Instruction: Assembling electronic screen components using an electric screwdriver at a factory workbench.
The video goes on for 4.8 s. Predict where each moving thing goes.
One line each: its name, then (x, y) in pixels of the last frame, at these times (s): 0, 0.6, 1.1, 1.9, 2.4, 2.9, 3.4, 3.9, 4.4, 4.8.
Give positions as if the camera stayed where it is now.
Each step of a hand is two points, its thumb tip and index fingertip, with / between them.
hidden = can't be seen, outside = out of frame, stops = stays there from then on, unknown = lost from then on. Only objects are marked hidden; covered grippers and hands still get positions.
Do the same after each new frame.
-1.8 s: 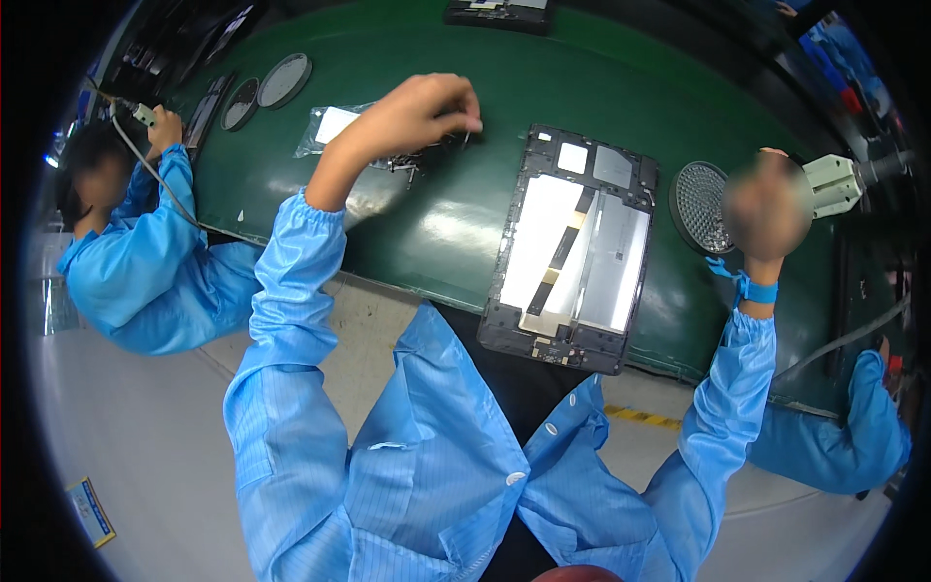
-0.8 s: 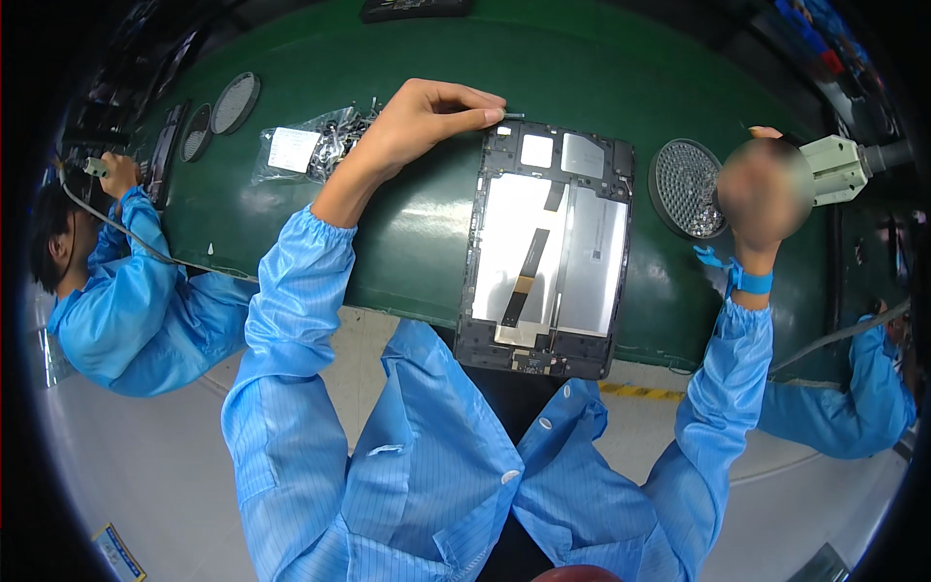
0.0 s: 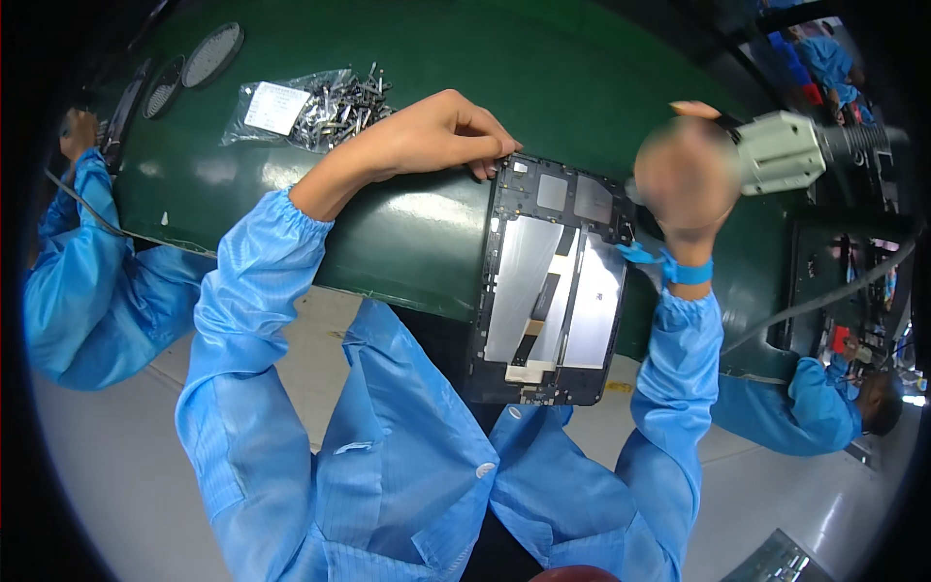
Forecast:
pale green electric screwdriver: (749, 157) (631, 105) (624, 105) (613, 111) (614, 111) (735, 129) (784, 178) (771, 184) stops
tablet screen assembly: (550, 282) (546, 295) (532, 295) (537, 293) (539, 295) (546, 291) (561, 171) hidden hidden hidden
left hand: (511, 151)/(513, 151) (521, 165)/(525, 165) (517, 161)/(518, 168) (520, 165)/(526, 169) (518, 163)/(523, 169) (514, 377)/(521, 285) (498, 272)/(505, 205) (556, 17)/outside (548, 126)/(552, 115) (547, 133)/(548, 120)
right hand: (695, 128)/(673, 106) (583, 82)/(542, 67) (594, 73)/(536, 58) (575, 58)/(553, 98) (596, 55)/(571, 114) (724, 94)/(693, 64) (752, 142)/(742, 128) (732, 149)/(728, 140) stops

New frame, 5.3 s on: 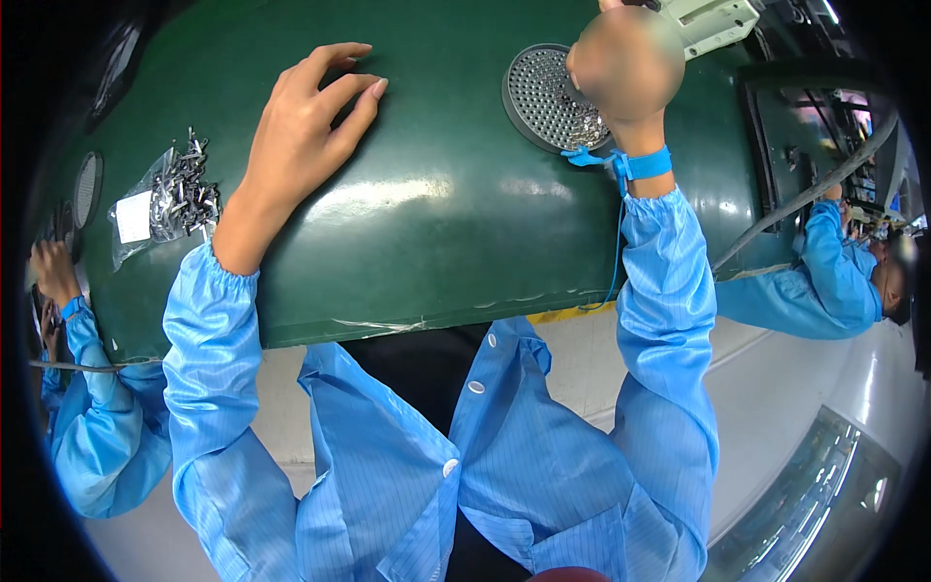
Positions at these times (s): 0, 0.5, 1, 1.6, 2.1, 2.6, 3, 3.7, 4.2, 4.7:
pale green electric screwdriver: (687, 32) (728, 4) (825, 94) (803, 92) (740, 81) (736, 75) (752, 93) (732, 74) (724, 72) (732, 79)
left hand: (379, 92)/(376, 78) (382, 86)/(380, 76) (382, 90)/(382, 76) (393, 87)/(384, 81) (416, 105)/(403, 98) (421, 98)/(393, 100) (414, 97)/(415, 74) (394, 88)/(394, 74) (412, 93)/(401, 91) (420, 100)/(410, 93)
right hand: outside outside (804, 53)/(796, 28) (767, 55)/(762, 25) (681, 55)/(672, 24) (679, 47)/(672, 20) (692, 59)/(684, 35) (669, 46)/(657, 18) (680, 46)/(665, 18) (682, 55)/(669, 25)

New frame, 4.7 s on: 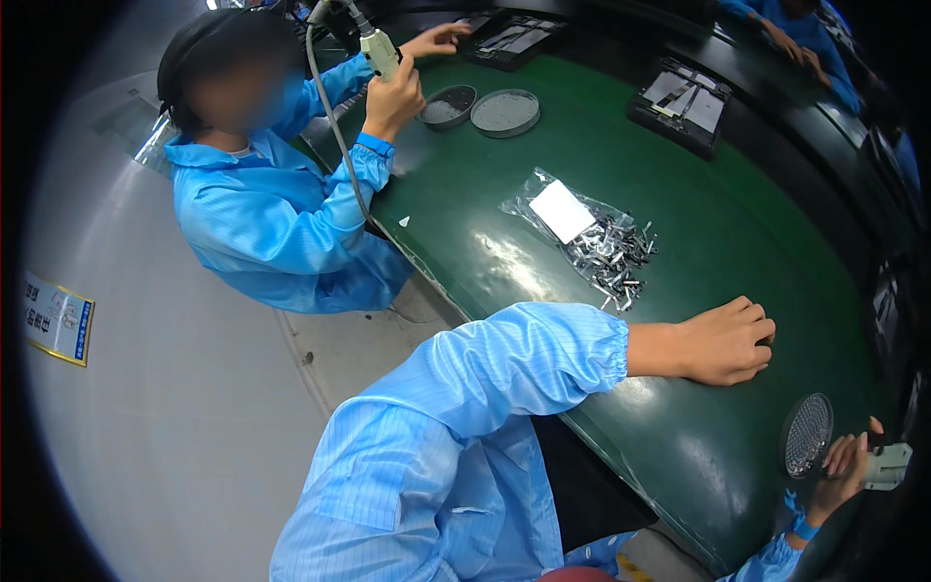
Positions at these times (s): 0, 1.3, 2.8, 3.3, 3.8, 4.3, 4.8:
pale green electric screwdriver: (876, 466) (869, 465) (885, 442) (883, 444) (884, 438) (873, 444) (878, 451)
tablet screen assembly: (886, 306) (886, 306) (886, 306) (886, 306) (886, 306) (851, 245) (754, 339)
left hand: (757, 371)/(756, 361) (756, 375)/(754, 362) (757, 384)/(756, 378) (758, 385)/(763, 380) (852, 241)/(819, 190) (854, 246)/(834, 228) (727, 352)/(707, 312)
right hand: (867, 439)/(875, 413) (859, 440)/(868, 414) (868, 409)/(874, 394) (865, 410)/(871, 393) (865, 409)/(870, 397) (856, 409)/(864, 397) (869, 417)/(874, 396)

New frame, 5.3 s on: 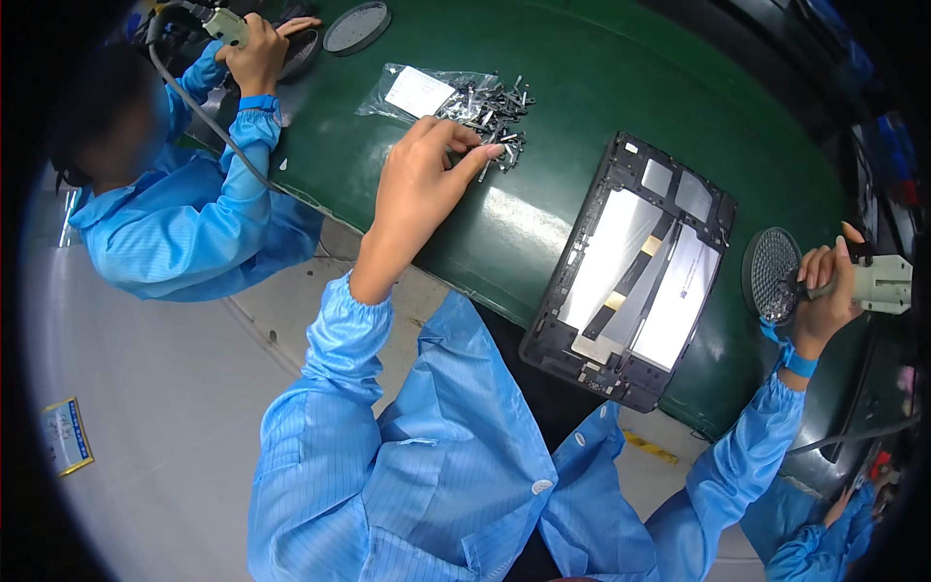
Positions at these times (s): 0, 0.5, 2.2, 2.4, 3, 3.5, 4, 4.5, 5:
pale green electric screwdriver: (867, 284) (851, 283) (874, 285) (874, 276) (761, 214) (738, 215) (727, 223) (715, 207) (736, 207)
tablet screen assembly: (634, 272) (634, 272) (639, 281) (644, 309) (634, 352) (621, 345) stops
small metal strip part: hidden hidden (628, 143) (637, 170) (653, 232) (645, 232) (644, 237) hidden hidden
left hand: (500, 159)/(477, 146) (487, 145)/(482, 135) (616, 141)/(615, 134) (627, 169)/(628, 164) (642, 230)/(644, 231) (640, 225)/(647, 225) (637, 224)/(644, 227) (640, 226)/(646, 228) (645, 226)/(650, 229)
right hand: (841, 243)/(842, 218) (839, 251)/(839, 222) (838, 244)/(836, 225) (837, 240)/(837, 208) (735, 179)/(694, 148) (735, 187)/(687, 149) (738, 195)/(688, 159) (711, 159)/(670, 145) (742, 152)/(707, 201)

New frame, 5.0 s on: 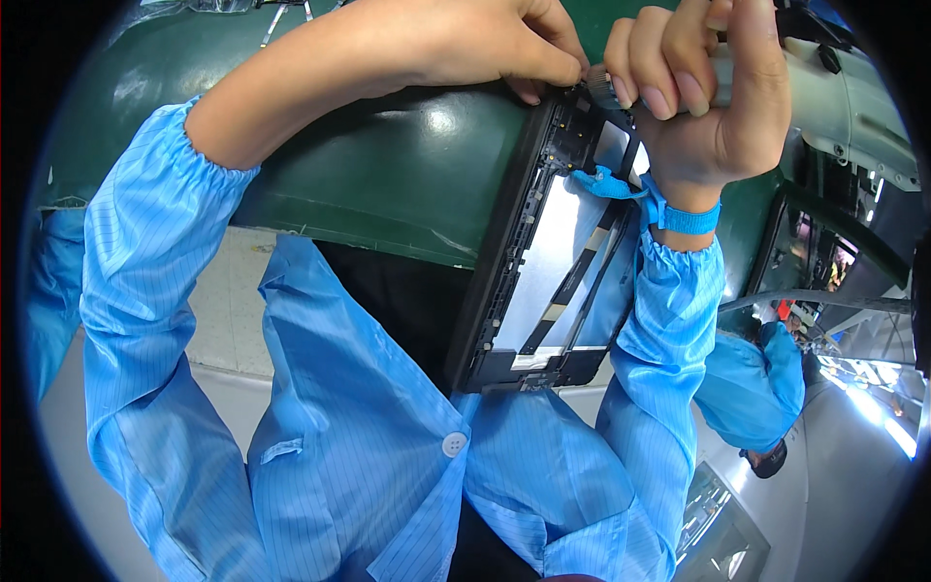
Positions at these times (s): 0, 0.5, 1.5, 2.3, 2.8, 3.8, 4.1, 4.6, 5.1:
pale green electric screwdriver: (786, 90) (803, 85) (829, 202) (821, 188) (833, 210) (840, 211) (830, 191) (821, 179) (822, 181)
tablet screen assembly: hidden hidden (804, 17) outside (774, 39) (559, 134) stops
left hand: (581, 72)/(574, 76) (564, 84)/(563, 50) unknown
right hand: (800, 30)/(745, 64) outside/(705, 6) (817, 161)/(817, 143) (812, 157)/(803, 118) (817, 159)/(813, 143) (821, 161)/(811, 136) (814, 141)/(803, 119) (803, 138)/(791, 117) (803, 141)/(790, 116)

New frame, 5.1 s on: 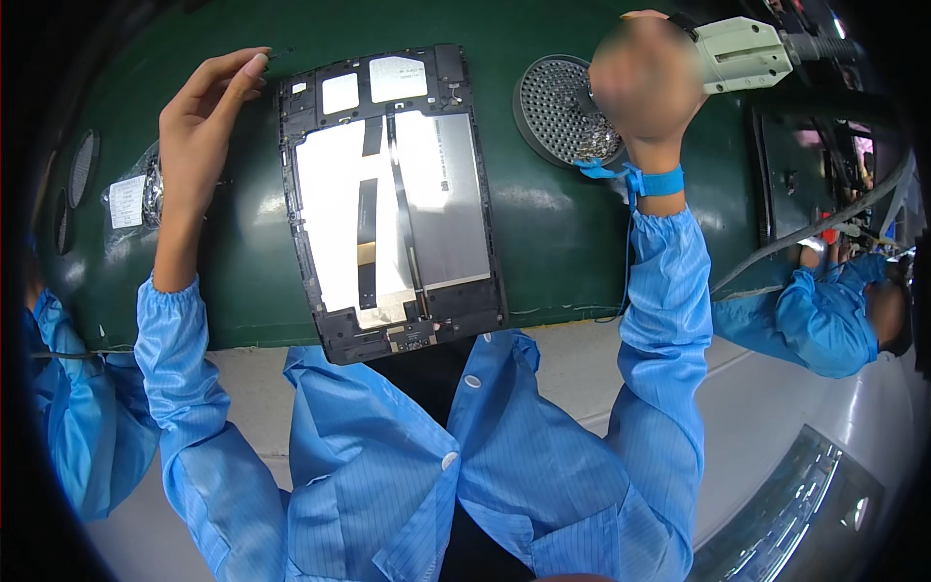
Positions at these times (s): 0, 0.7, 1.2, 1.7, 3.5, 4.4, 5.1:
pale green electric screwdriver: (716, 60) (702, 44) (734, 74) (735, 77) (338, 16) (350, 38) (753, 77)
tablet screen assembly: (390, 201) (390, 201) (390, 201) (390, 201) (425, 277) (409, 287) outside
small metal strip part: (269, 57) (279, 55) (304, 61) (314, 68) hidden hidden hidden
left hand: (255, 70)/(262, 53) (260, 71)/(265, 62) (279, 72)/(292, 64) (299, 78)/(305, 71) (335, 133)/(361, 146) (405, 388)/(353, 325) (336, 87)/(346, 28)
right hand: (660, 32)/(628, 18) (647, 13)/(617, 9) (693, 34)/outside (691, 33)/outside (267, 6)/(291, 72) (234, 41)/(246, 31) (712, 36)/(697, 20)

